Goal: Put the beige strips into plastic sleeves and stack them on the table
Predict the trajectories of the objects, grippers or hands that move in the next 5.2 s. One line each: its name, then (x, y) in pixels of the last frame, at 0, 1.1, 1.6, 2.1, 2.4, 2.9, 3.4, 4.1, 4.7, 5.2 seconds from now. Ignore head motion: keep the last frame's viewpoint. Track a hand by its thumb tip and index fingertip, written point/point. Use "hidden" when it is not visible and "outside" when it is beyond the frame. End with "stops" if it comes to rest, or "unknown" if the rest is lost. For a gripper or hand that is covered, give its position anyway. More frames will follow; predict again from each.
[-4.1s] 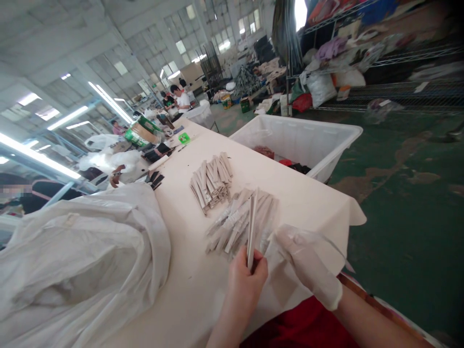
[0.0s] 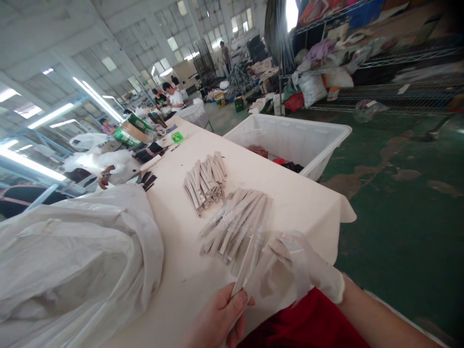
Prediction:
beige strip: (247, 263) (268, 239) hidden hidden hidden hidden hidden hidden hidden hidden
beige strip: hidden (246, 253) (222, 269) (236, 239) (252, 268) (250, 256) (259, 277) (264, 279) (263, 243) (259, 255)
clear plastic sleeve: hidden (285, 251) (284, 246) (277, 255) (273, 260) (273, 248) (268, 255) (267, 271) (263, 243) (259, 255)
left hand: (246, 287)/(250, 305) (249, 268)/(248, 286) (246, 245)/(242, 237) (260, 252)/(254, 250) (260, 253)/(263, 257) (245, 269)/(249, 268) (248, 283)/(265, 300) (255, 285)/(271, 303) (242, 277)/(244, 293) (243, 272)/(244, 287)
right hand: (270, 243)/(271, 255) (272, 228)/(269, 248) (274, 221)/(265, 225) unknown

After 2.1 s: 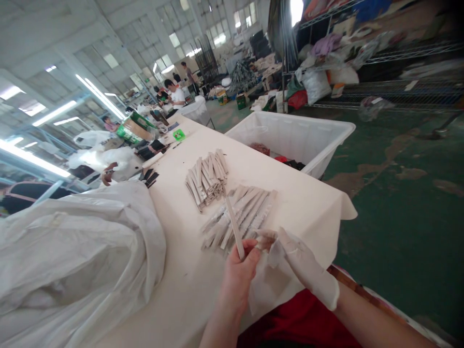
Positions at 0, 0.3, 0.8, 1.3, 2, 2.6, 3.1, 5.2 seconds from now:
bundle of sleeved beige strips: (239, 218) (239, 218) (239, 218) (239, 218) (239, 218) (239, 218) (239, 218) outside
beige strip: (236, 235) (252, 262) (250, 251) (258, 271) (263, 273) (263, 239) (259, 250) hidden
clear plastic sleeve: (277, 250) (273, 255) (273, 244) (268, 251) (266, 266) (263, 239) (259, 250) hidden
left hand: (260, 247)/(254, 246) (260, 248)/(262, 252) (245, 264)/(248, 263) (248, 277)/(264, 294) (255, 279)/(270, 297) (241, 271)/(244, 286) (243, 266)/(244, 281) outside

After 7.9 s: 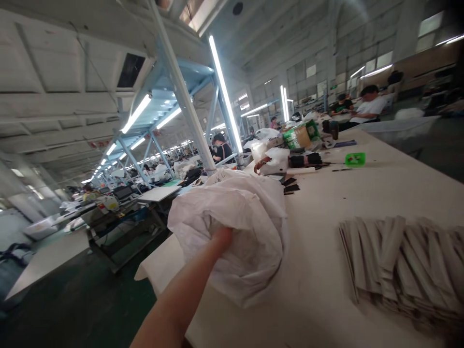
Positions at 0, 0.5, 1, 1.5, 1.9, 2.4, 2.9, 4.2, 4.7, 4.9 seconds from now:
bunch of clear plastic sleeves: hidden hidden hidden hidden (227, 227) (215, 233) (213, 235) (292, 295) outside outside
left hand: (235, 233)/(233, 229) (235, 232)/(233, 227) (231, 238)/(230, 231) (228, 240)/(227, 231) (220, 217)/(220, 215) (208, 212)/(211, 212) (206, 217)/(209, 217) (289, 267)/(291, 267) outside outside

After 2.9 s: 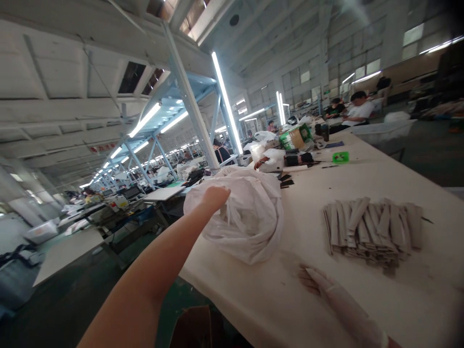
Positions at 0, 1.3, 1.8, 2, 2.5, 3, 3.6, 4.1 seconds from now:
bunch of clear plastic sleeves: (228, 208) (283, 239) (375, 301) (392, 316) (394, 346) (387, 322) (373, 280) (370, 286)
left hand: (223, 195)/(225, 196) (281, 222)/(282, 223) (359, 260)/(367, 263) (367, 268)/(382, 270) (370, 275)/(369, 275) (356, 267)/(360, 270) (345, 255)/(339, 253) (348, 274)/(351, 275)
right hand: (305, 269)/(299, 266) (309, 315)/(290, 327) (405, 246)/(375, 239) unknown

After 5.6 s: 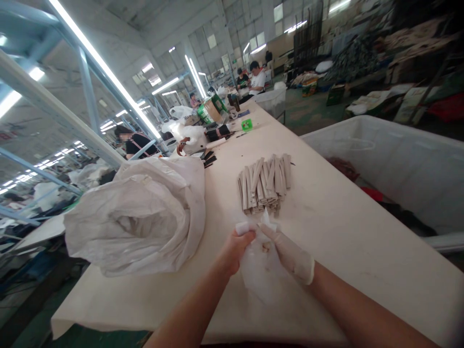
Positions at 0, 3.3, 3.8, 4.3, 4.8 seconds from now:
bunch of clear plastic sleeves: (260, 256) (259, 261) (262, 258) (269, 253) (294, 262)
right hand: (257, 225)/(255, 231) (266, 243)/(251, 235) unknown

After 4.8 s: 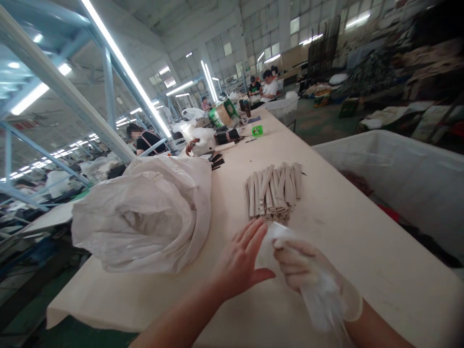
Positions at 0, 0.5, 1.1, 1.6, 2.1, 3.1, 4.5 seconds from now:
pile of bare beige strips: (273, 192) (273, 192) (269, 188) (260, 195) (251, 200) stops
bunch of clear plastic sleeves: (308, 280) (365, 232) (323, 219) (320, 227) (310, 236) (280, 274) hidden
handful of beige strips: hidden hidden hidden hidden (245, 224) (252, 243) (233, 282)
left hand: (270, 272)/(265, 227) (285, 230)/(292, 227) (291, 198)/(289, 187) (271, 208)/(273, 199) (249, 239)/(248, 235) (262, 255)/(258, 255) (252, 294)/(243, 304)
right hand: (285, 246)/(285, 251) (375, 203)/(375, 200) (322, 201)/(319, 198) (321, 203)/(315, 199) (308, 216)/(303, 207) (276, 247)/(281, 261) unknown

